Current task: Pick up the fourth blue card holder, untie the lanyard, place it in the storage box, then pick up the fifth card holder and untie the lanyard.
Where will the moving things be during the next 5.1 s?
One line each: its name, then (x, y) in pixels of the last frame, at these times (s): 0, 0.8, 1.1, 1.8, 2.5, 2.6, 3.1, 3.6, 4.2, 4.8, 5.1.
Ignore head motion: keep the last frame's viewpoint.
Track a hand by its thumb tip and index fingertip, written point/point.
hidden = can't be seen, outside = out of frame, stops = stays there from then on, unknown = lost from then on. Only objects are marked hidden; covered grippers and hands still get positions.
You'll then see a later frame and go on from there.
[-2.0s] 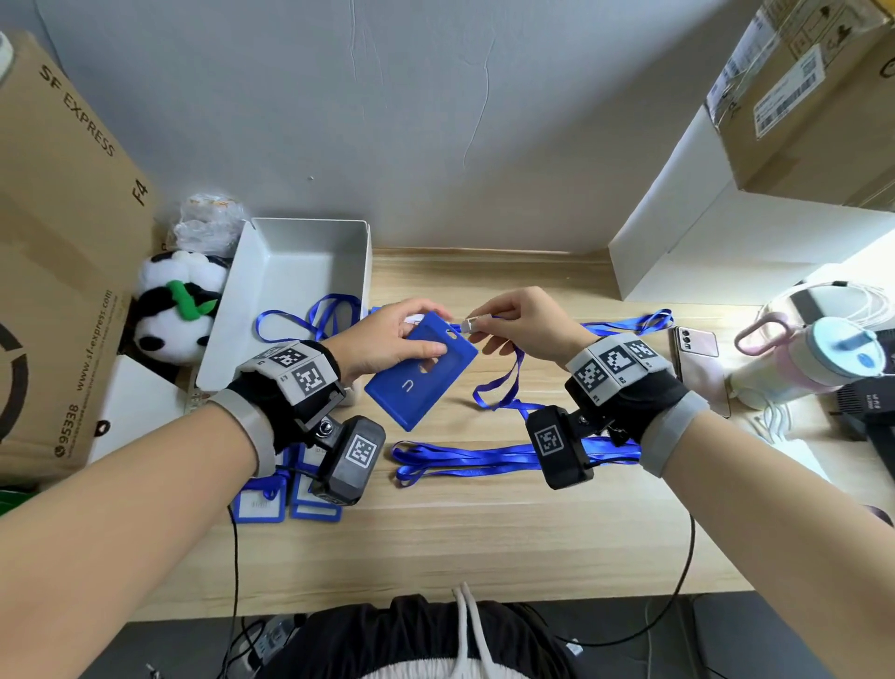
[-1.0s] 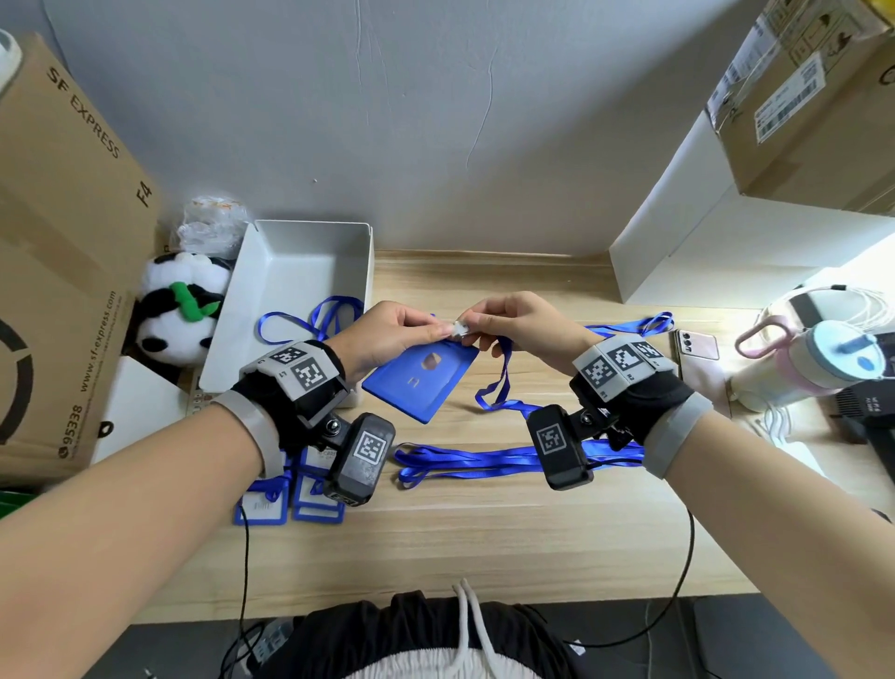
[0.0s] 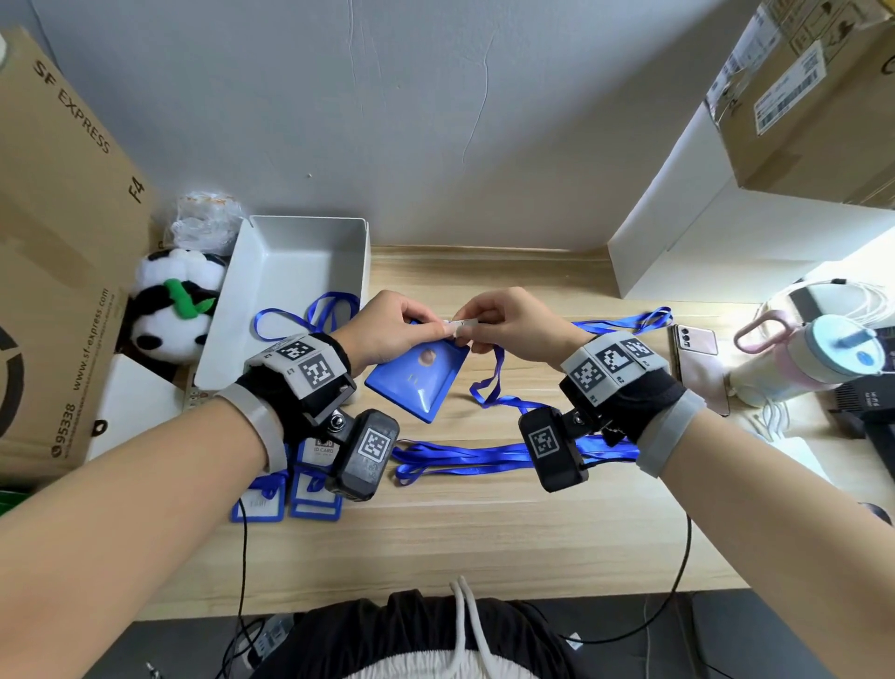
blue card holder: (420, 375) (359, 378) (347, 386) (231, 385) (386, 406) (409, 420) (456, 457) (459, 458) (464, 451) (480, 442) (478, 441)
blue lanyard with white clip: (492, 384) (517, 289) (403, 243) (310, 320) (307, 331) stops
blue lanyard with white clip: hidden hidden hidden hidden hidden hidden (530, 453) (561, 444) (556, 445) (579, 429) (572, 430)
left hand: (455, 325)/(452, 339) (381, 331)/(380, 344) (363, 350)/(364, 350) (224, 353)/(219, 338) (395, 373)/(403, 376) (418, 388)/(426, 392) (463, 428)/(471, 431) (466, 429)/(472, 433) (471, 422)/(478, 426) (489, 412)/(496, 416) (484, 411)/(491, 418)
right hand: (457, 330)/(453, 329) (512, 294)/(508, 322) (415, 211)/(407, 211) (312, 311)/(309, 310) (479, 405)/(470, 412) (505, 439)/(499, 437) (553, 472)/(543, 460) (543, 461)/(542, 465) (604, 450)/(594, 447) (596, 449)/(591, 457) (607, 440)/(617, 432)

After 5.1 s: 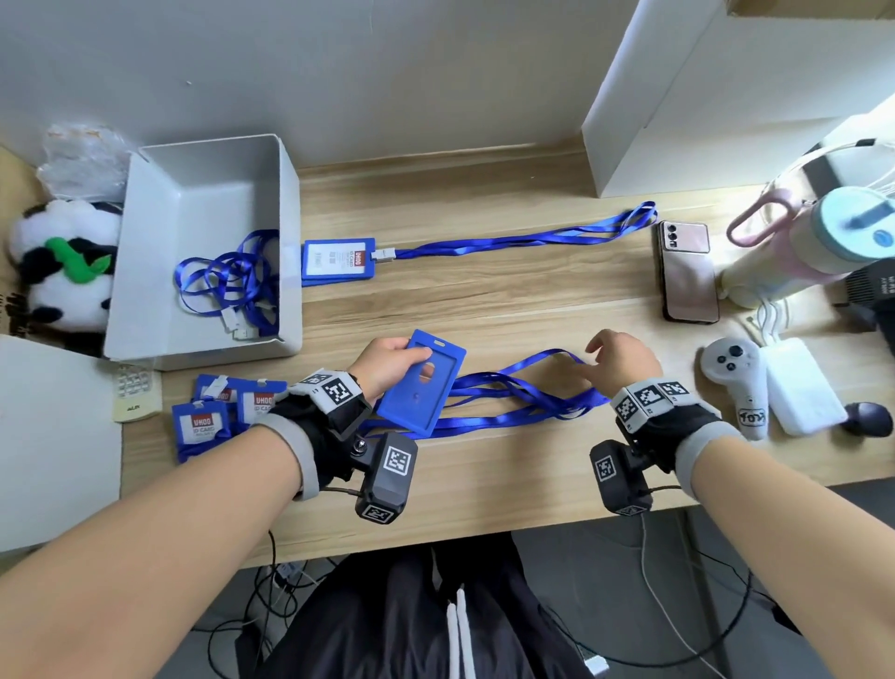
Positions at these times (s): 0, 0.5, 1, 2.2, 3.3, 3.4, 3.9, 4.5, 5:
blue card holder: (422, 384) (425, 372) (395, 290) (393, 271) (376, 258) (376, 259) (330, 244) (340, 257) (363, 256)
blue lanyard with white clip: (538, 357) (545, 302) (448, 215) (401, 170) (382, 329) (378, 330) (423, 298) (424, 311) (453, 290)
left hand: (427, 350)/(435, 358) (435, 339)/(442, 344) (395, 247)/(405, 237) (417, 209)/(418, 243) (360, 195)/(380, 196) (364, 204)/(378, 198) (337, 165)/(366, 214) (345, 174)/(356, 226) (382, 207)/(390, 232)
right hand: (576, 364)/(588, 354) (565, 297)/(569, 302) (478, 181)/(480, 197) (366, 77)/(346, 84) (332, 179)/(336, 178) (328, 181)/(338, 187) (368, 185)/(369, 224) (373, 185)/(375, 223) (369, 187)/(386, 208)

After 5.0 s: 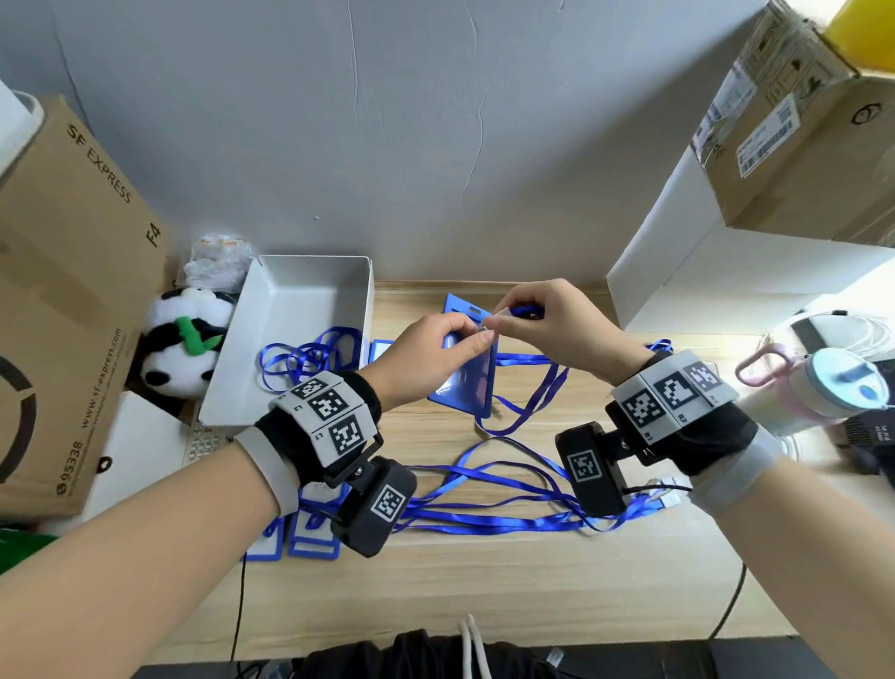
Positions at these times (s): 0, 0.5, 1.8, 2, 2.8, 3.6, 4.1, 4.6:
blue card holder: (467, 364) (463, 356) (455, 356) (451, 355) (449, 348) (448, 296) (394, 293) (395, 332)
blue lanyard with white clip: (537, 398) (544, 391) (548, 402) (542, 401) (534, 402) (555, 380) (562, 295) (559, 338)
left hand: (490, 332)/(488, 348) (465, 335)/(478, 287) (459, 320)/(487, 321) (452, 320)/(475, 322) (451, 310)/(461, 318) (417, 291)/(414, 285) (362, 299)/(360, 289) (363, 337)/(377, 336)
right hand: (483, 317)/(491, 332) (513, 292)/(510, 302) (491, 326)/(490, 334) (492, 330)/(486, 335) (491, 310)/(484, 319) (521, 294)/(534, 307) (587, 299)/(593, 313) (647, 337)/(634, 341)

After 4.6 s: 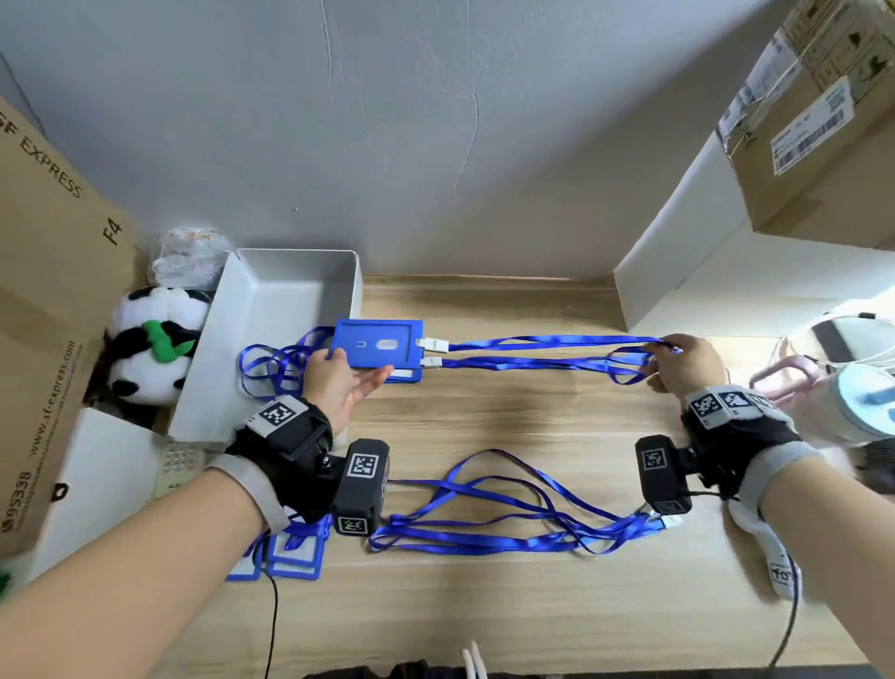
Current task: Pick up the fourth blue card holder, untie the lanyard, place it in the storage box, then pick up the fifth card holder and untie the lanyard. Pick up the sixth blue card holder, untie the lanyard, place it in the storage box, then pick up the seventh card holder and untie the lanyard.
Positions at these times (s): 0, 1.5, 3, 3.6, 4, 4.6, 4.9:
blue card holder: (378, 343) (386, 367) stops
blue lanyard with white clip: (559, 340) (543, 346) (537, 402) stops
blue card holder with printed card: (298, 549) (298, 549) (313, 506) (430, 439) (448, 415) (426, 338) (473, 343)
blue lanyard with white clip: hidden hidden (285, 532) (418, 463) (504, 416) (512, 371) (493, 370)
left hand: (342, 349)/(358, 347) (381, 385)/(389, 379) (314, 485)/(319, 485) (425, 410)/(437, 413) (446, 380)/(465, 381) (419, 339)/(414, 322) (451, 315)/(455, 311)
right hand: (655, 349)/(641, 352) (615, 379)/(623, 361) (348, 475)/(351, 486) (453, 440)/(462, 436) (515, 381)/(521, 391) (578, 311)/(595, 328) (544, 322)/(530, 319)

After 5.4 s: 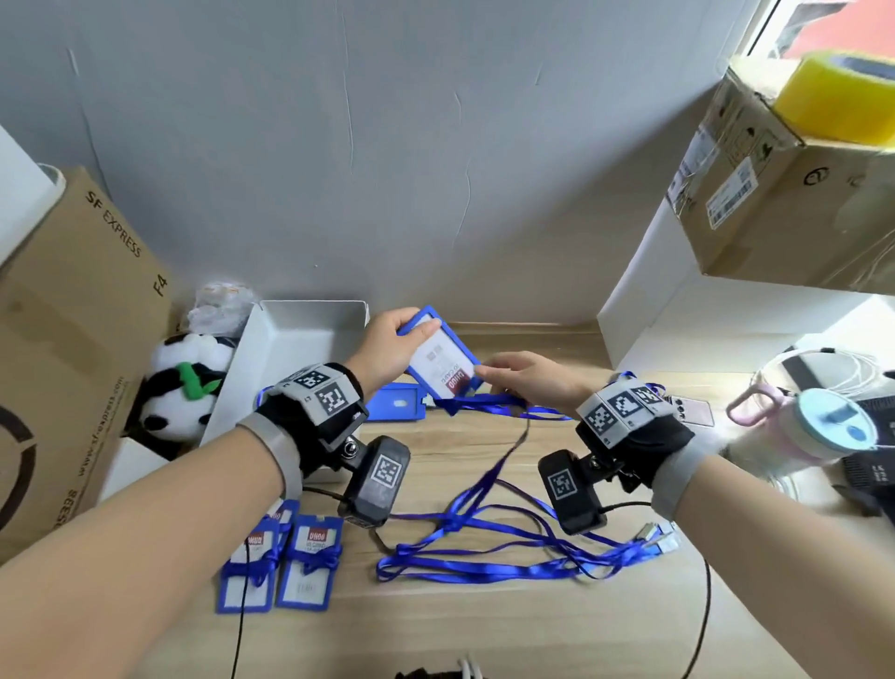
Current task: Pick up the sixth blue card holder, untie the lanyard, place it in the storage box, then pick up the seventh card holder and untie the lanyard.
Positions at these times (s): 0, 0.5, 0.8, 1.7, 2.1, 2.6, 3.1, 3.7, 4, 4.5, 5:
blue card holder with printed card: (441, 357) (435, 347) (440, 375) (439, 424) (436, 421) (430, 421) (410, 431) (421, 423) (420, 422) (417, 405) (345, 422)
blue lanyard with white clip: (482, 405) (483, 453) (479, 449) (483, 463) (481, 458) (484, 459) (482, 457) (478, 457) (478, 456) (477, 454) (495, 341)
left hand: (438, 320)/(439, 335) (414, 312)/(423, 321) (412, 371)/(418, 346) (469, 372)/(473, 386) (468, 381)/(466, 385) (459, 394)/(463, 386) (441, 398)/(462, 384) (457, 367)/(462, 383) (454, 370)/(460, 384) (440, 355)/(447, 371) (358, 375)/(365, 388)
right hand: (474, 367)/(475, 386) (457, 384)/(454, 384) (488, 345)/(486, 361) (470, 345)/(481, 373) (468, 347)/(474, 365) (461, 367)/(479, 362) (480, 345)/(468, 364) (462, 356)/(459, 361) (458, 364)/(455, 353) (463, 372)/(465, 354) (494, 346)/(495, 367)

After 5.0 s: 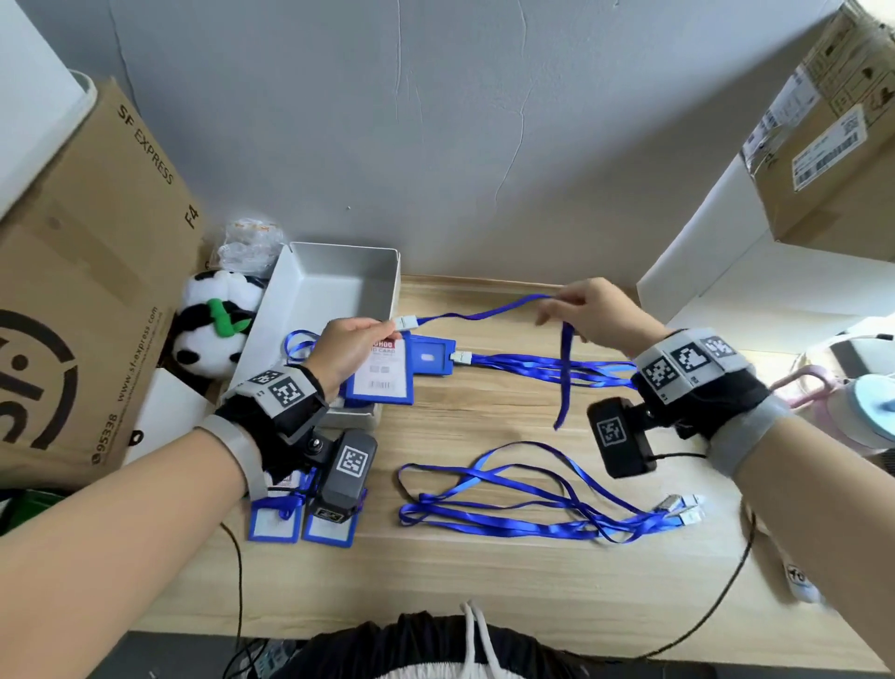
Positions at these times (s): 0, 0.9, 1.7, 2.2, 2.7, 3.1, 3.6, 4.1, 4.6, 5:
blue card holder with printed card: (380, 370) (289, 373) (449, 437) (504, 462) (504, 464) (508, 447) (521, 426) (497, 423) (466, 411) (474, 409)
blue lanyard with white clip: (538, 298) (343, 341) (340, 359) stops
blue lanyard with white clip: (524, 445) (524, 445) (524, 445) (573, 469) (577, 463) (587, 388) (563, 338) (546, 448) (511, 422) (522, 422)
left hand: (395, 323)/(402, 337) (273, 348)/(259, 330) (458, 403)/(461, 415) (513, 432)/(518, 441) (513, 433)/(516, 442) (516, 424)/(523, 402) (525, 392)/(545, 404) (519, 375)/(526, 400) (494, 352)/(482, 392) (493, 350)/(491, 388)
right hand: (540, 303)/(539, 325) (351, 345)/(358, 352) (578, 462)/(578, 455) (581, 529)/(585, 521) (611, 493)/(610, 498) (612, 382)/(619, 397) (581, 323)/(583, 338) (541, 338)/(556, 295) (500, 362)/(512, 377) (493, 355)/(494, 363)

